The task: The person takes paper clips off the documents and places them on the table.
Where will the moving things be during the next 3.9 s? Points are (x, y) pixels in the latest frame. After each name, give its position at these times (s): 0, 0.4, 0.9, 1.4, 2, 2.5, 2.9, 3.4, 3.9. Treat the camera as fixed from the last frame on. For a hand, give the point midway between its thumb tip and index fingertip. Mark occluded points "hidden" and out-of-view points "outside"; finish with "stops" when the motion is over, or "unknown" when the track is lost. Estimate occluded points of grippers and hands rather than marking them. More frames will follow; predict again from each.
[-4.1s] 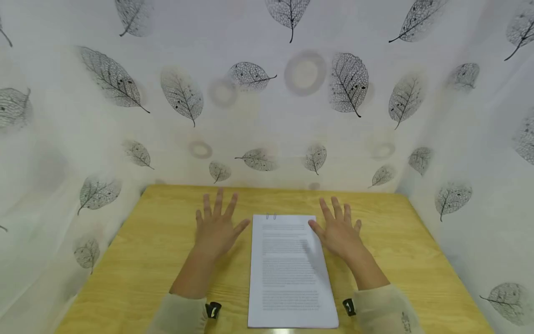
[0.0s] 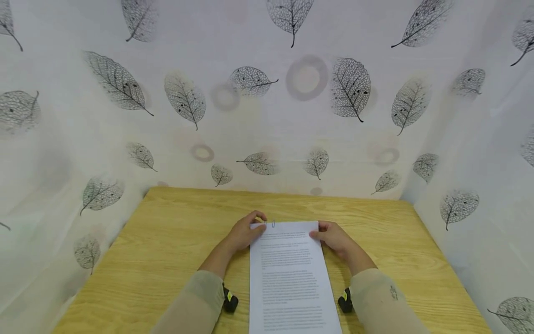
small paper clip: (263, 223) (261, 222) (257, 219) (245, 215) hidden hidden hidden hidden hidden
left hand: (266, 224) (263, 222) (259, 219) (245, 215) (230, 222) (228, 221) (227, 221) (227, 221) (224, 213)

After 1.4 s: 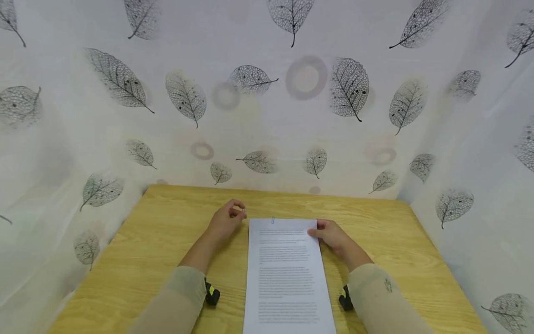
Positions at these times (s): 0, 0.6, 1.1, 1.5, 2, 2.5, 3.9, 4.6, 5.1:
small paper clip: (244, 212) hidden hidden hidden hidden hidden (227, 219) stops
left hand: (244, 212) (229, 220) (227, 219) (226, 219) (226, 218) (223, 211) (275, 219) stops

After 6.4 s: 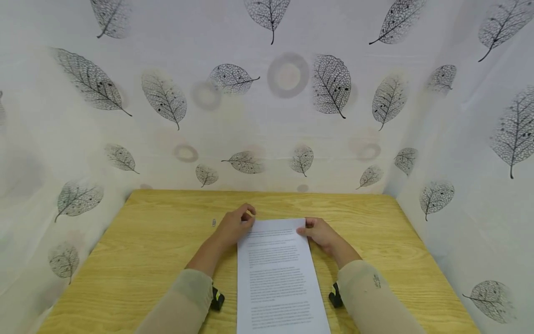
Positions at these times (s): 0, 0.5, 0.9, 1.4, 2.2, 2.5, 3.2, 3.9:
small paper clip: (254, 216) (242, 212) (231, 216) (224, 220) (219, 221) stops
left hand: (255, 217) (242, 212) (232, 216) (224, 221) (220, 222) (220, 222) (213, 217) (215, 226)

